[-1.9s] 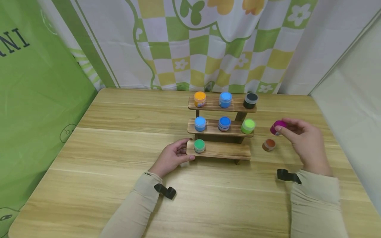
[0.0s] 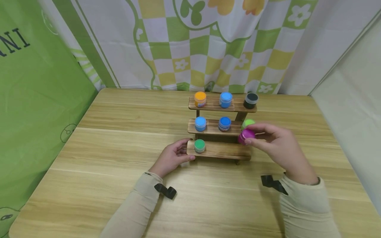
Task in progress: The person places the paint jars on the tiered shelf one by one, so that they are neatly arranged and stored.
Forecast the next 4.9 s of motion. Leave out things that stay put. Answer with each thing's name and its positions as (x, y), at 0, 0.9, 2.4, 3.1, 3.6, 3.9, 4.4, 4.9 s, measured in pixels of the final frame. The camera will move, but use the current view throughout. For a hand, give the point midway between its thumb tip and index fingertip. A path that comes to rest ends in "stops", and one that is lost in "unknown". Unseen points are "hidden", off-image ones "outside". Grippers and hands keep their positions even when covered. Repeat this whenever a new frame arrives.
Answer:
magenta paint jar: (246, 137) (233, 144) (224, 148) stops
right hand: (248, 135) (234, 142) (226, 145) (225, 145) (226, 146) (227, 146) (233, 148) (241, 149)

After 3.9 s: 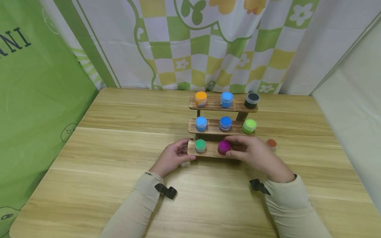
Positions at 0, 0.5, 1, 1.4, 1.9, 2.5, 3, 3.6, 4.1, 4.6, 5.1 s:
right hand: (228, 146) (233, 148) (242, 149) (247, 148) (257, 143) (266, 136) (269, 134) (269, 138) (271, 141) (270, 143) (269, 145)

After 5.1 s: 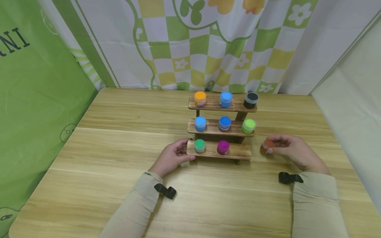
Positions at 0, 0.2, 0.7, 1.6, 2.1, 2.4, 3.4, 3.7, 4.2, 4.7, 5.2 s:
brown paint jar: (267, 146) (267, 146) (265, 147) (259, 148) (255, 148) (251, 148) (247, 148) stops
right hand: (269, 144) (268, 145) (266, 145) (260, 147) (256, 147) (252, 149) (248, 150) stops

